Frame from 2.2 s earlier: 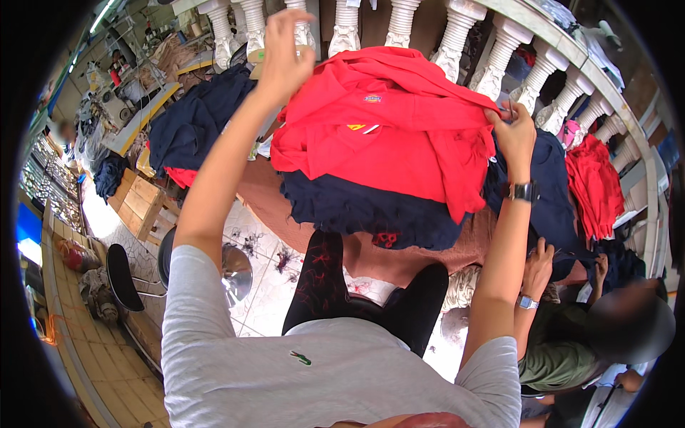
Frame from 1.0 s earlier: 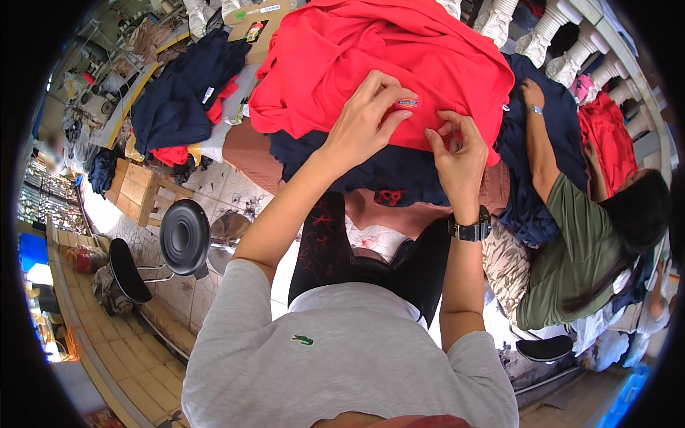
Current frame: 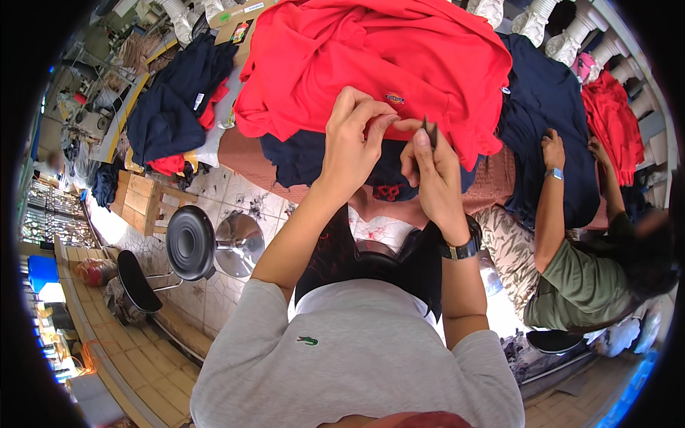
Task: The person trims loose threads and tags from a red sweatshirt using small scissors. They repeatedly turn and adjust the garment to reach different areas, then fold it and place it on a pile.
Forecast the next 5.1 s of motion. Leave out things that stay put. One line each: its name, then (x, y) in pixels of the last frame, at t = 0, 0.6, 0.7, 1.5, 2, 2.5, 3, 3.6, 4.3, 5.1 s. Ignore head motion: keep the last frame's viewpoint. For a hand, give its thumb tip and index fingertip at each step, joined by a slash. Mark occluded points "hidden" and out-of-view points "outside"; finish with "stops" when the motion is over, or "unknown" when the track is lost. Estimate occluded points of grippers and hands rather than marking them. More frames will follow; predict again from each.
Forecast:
red sweatshirt: (375, 64) (370, 65) (369, 66) (370, 64) (368, 63) (365, 67) (358, 67) (362, 51) (369, 45) (367, 44)
small black thread scissors: (429, 134) (411, 138) (414, 137) (415, 147) (401, 122) (450, 156) (454, 147) (468, 59) (441, 80) (445, 84)
left hand: (390, 118)/(388, 111) (393, 118)/(392, 114) (394, 129)/(391, 125) (384, 98)/(381, 97) (385, 107)/(382, 105) (356, 146)/(352, 125) (314, 136)/(306, 138) (312, 60)/(315, 47) (381, 44)/(372, 45) (393, 56)/(385, 56)
right hand: (425, 130)/(400, 131) (418, 115)/(401, 147) (418, 115)/(404, 144) (426, 121)/(400, 149) (408, 105)/(395, 142) (422, 144)/(435, 138) (447, 135)/(448, 122) (440, 43)/(455, 38) (417, 77)/(423, 55) (417, 78)/(425, 57)

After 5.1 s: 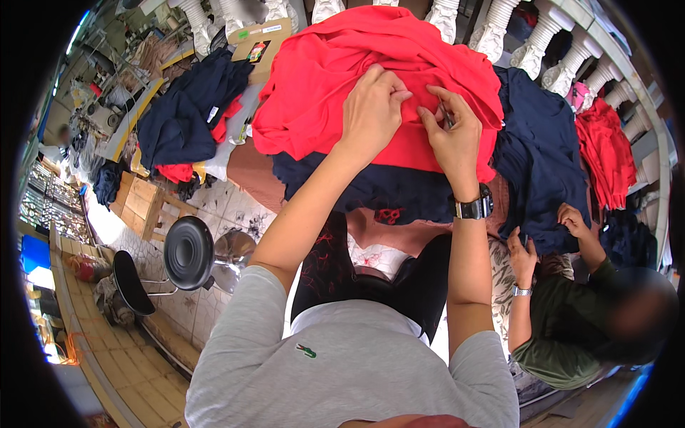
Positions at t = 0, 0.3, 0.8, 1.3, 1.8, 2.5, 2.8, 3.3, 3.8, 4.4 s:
red sweatshirt: (380, 77) (383, 78) (379, 76) (374, 76) (372, 85) (378, 91) (378, 89) (376, 95) (370, 103) (370, 94)
small black thread scissors: (445, 116) (445, 117) (404, 136) (402, 127) (444, 118) (413, 144) (402, 140) (473, 149) (479, 116) (479, 113)
left hand: (401, 89)/(394, 88) (384, 84)/(385, 87) (380, 105)/(380, 104) (383, 111)/(381, 110) (403, 127)/(389, 116) (381, 116)/(381, 116) (383, 116)/(383, 118) (337, 130)/(326, 111) (308, 120)/(303, 111) (361, 133)/(346, 132)
right hand: (421, 110)/(429, 91) (420, 112)/(429, 91) (409, 112)/(389, 143) (402, 109)/(393, 140) (451, 95)/(419, 113) (420, 121)/(394, 144) (407, 120)/(389, 144) (469, 110)/(461, 124) (459, 107)/(462, 103) (461, 106)/(462, 104)

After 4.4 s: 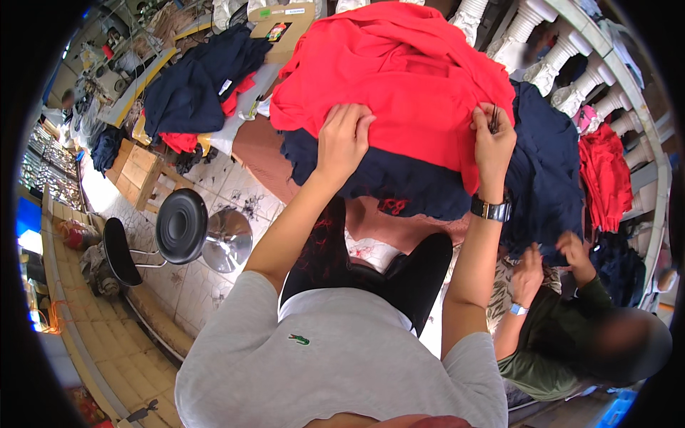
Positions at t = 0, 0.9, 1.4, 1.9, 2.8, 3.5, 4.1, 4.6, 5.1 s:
red sweatshirt: (394, 86) (396, 96) (387, 94) (391, 89) outside (390, 110) (387, 123) (369, 119) (399, 88)
small black thread scissors: (493, 120) (517, 122) (525, 133) (382, 22) hidden (533, 211) (525, 169) hidden hidden
left hand: (380, 121)/(366, 118) (307, 93)/(290, 84) (275, 86)/(277, 70) (295, 101)/(299, 78) outside (263, 202)/(269, 173) (279, 163)/(284, 154) (305, 167)/(291, 138) (385, 219)/(367, 189)
right hand: (478, 110)/(478, 108) (484, 108)/(496, 97) (510, 112)/(515, 110) (364, 29)/(371, 13) unknown

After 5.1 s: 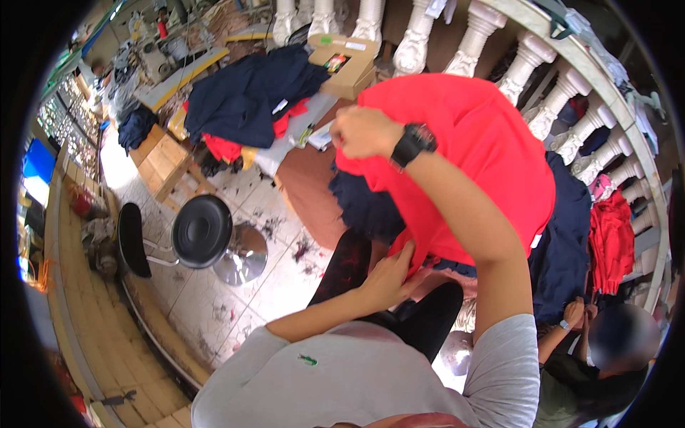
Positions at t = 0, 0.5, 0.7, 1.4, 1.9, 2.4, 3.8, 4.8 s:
red sweatshirt: (460, 155) (446, 172) (453, 180) (464, 177) (493, 178) (494, 193) (503, 162) (500, 176)
small black thread scissors: hidden hidden (444, 93) (399, 90) (584, 155) (575, 172) (535, 216) (538, 225)
left hand: (426, 271)/(413, 241) (400, 260)/(393, 233) (414, 268)/(420, 252) (371, 104)/(368, 90) (449, 113)/(464, 103) (523, 90)/(529, 75) (521, 185)/(519, 181) (518, 176)/(515, 182)
right hand: (351, 141)/(347, 136) (425, 108)/(421, 100) (427, 98)/(424, 91) (382, 92)/(388, 92) (572, 130)/(567, 139) (558, 157)/(556, 150) (529, 194)/(533, 185) (544, 210)/(522, 205)

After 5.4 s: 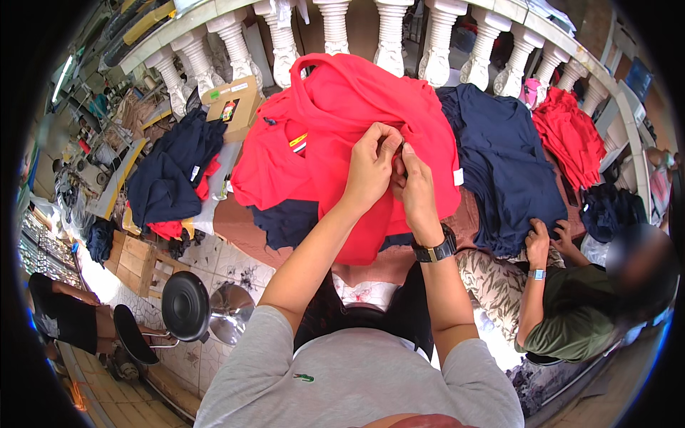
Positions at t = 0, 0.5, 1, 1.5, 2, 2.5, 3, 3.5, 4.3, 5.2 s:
red sweatshirt: (375, 134) (367, 135) (350, 133) (357, 130) (366, 133) (369, 131) (370, 137) (371, 170) (327, 167) (306, 178)
small black thread scissors: (401, 164) (426, 153) (403, 149) (404, 153) (414, 172) (413, 165) (450, 167) (421, 117) (446, 146) (335, 249)
left hand: (396, 133)/(396, 141) (398, 153)/(392, 150) (385, 125)/(383, 129) (384, 130)/(384, 136) (396, 131)/(396, 137) (400, 140)/(398, 147) (394, 159)/(394, 154) (382, 103)/(371, 87) (208, 88)/(201, 82) (317, 97)/(318, 95)
right hand: (410, 144)/(400, 171) (403, 143)/(406, 130) (408, 154)/(400, 129) (410, 157)/(400, 129) (417, 148)/(401, 163) (411, 147)/(406, 168) (419, 152)/(423, 144) (402, 88)/(398, 88) (426, 137)/(438, 137) (325, 249)/(332, 241)

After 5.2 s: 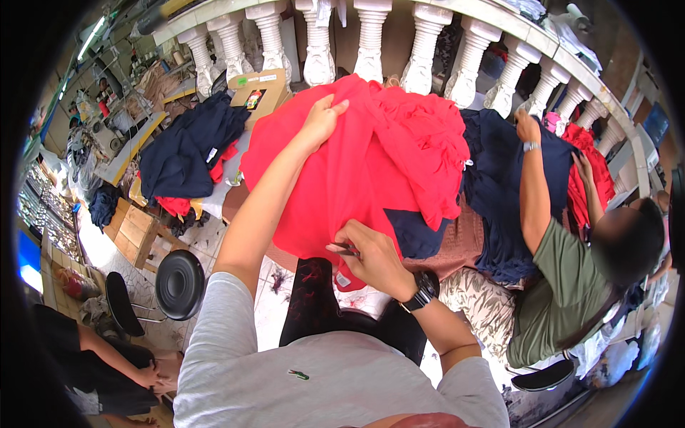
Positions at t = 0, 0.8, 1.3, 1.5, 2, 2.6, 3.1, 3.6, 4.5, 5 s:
red sweatshirt: (326, 177) (350, 186) (317, 188) (301, 183) (324, 178) (332, 214) (157, 182) (217, 162) (303, 76) (326, 64)
small black thread scissors: (346, 250) (485, 198) (260, 128) (250, 81) (343, 37) (355, 165) (397, 70) outside hidden hidden
left hand: (348, 100)/(349, 99) (263, 209)/(269, 207) (224, 135)/(233, 122) (229, 130)/(204, 117) (252, 168)/(245, 166) (279, 199)/(265, 187) (165, 189)/(165, 176) (90, 126)/(103, 110) unknown
right hand: (336, 249)/(344, 241) (470, 193)/(476, 193) (245, 164)/(226, 129) (228, 118)/(231, 94) (327, 65)/(337, 53) (352, 173)/(344, 160) outside outside outside unknown

